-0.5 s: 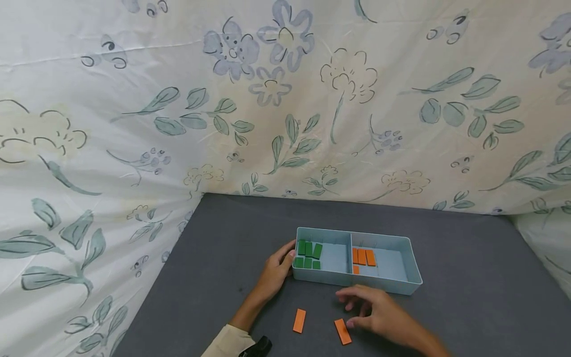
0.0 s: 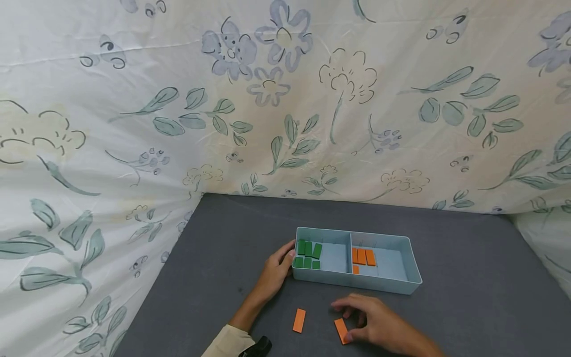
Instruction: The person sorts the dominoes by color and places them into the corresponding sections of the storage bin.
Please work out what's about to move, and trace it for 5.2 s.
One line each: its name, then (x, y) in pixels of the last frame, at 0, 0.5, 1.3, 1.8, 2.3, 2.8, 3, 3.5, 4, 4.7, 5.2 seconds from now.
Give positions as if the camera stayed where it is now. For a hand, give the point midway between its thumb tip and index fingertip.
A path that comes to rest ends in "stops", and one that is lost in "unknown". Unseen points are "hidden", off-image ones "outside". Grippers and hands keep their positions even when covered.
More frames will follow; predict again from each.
orange domino: (343, 331) (341, 333) (338, 336) (341, 331) (347, 314) (355, 300) (361, 292) (372, 274) (374, 265) (370, 264) (368, 263)
right hand: (339, 323) (336, 334) (333, 337) (338, 330) (345, 313) (355, 299) (362, 291) (372, 273) (375, 263) (373, 261) (368, 260)

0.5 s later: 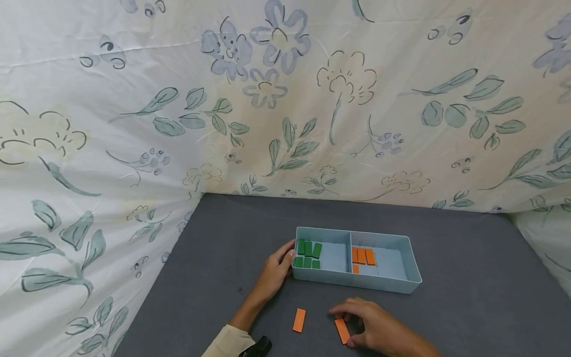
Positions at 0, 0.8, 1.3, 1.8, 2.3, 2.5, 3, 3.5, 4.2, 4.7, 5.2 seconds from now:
orange domino: (343, 330) (340, 334) (342, 329) (348, 311) (356, 298) (362, 290) (373, 271) (375, 263) (371, 262) (369, 261) (367, 268)
right hand: (338, 331) (335, 334) (339, 328) (346, 310) (356, 296) (363, 288) (373, 271) (376, 261) (373, 259) (368, 258) (367, 266)

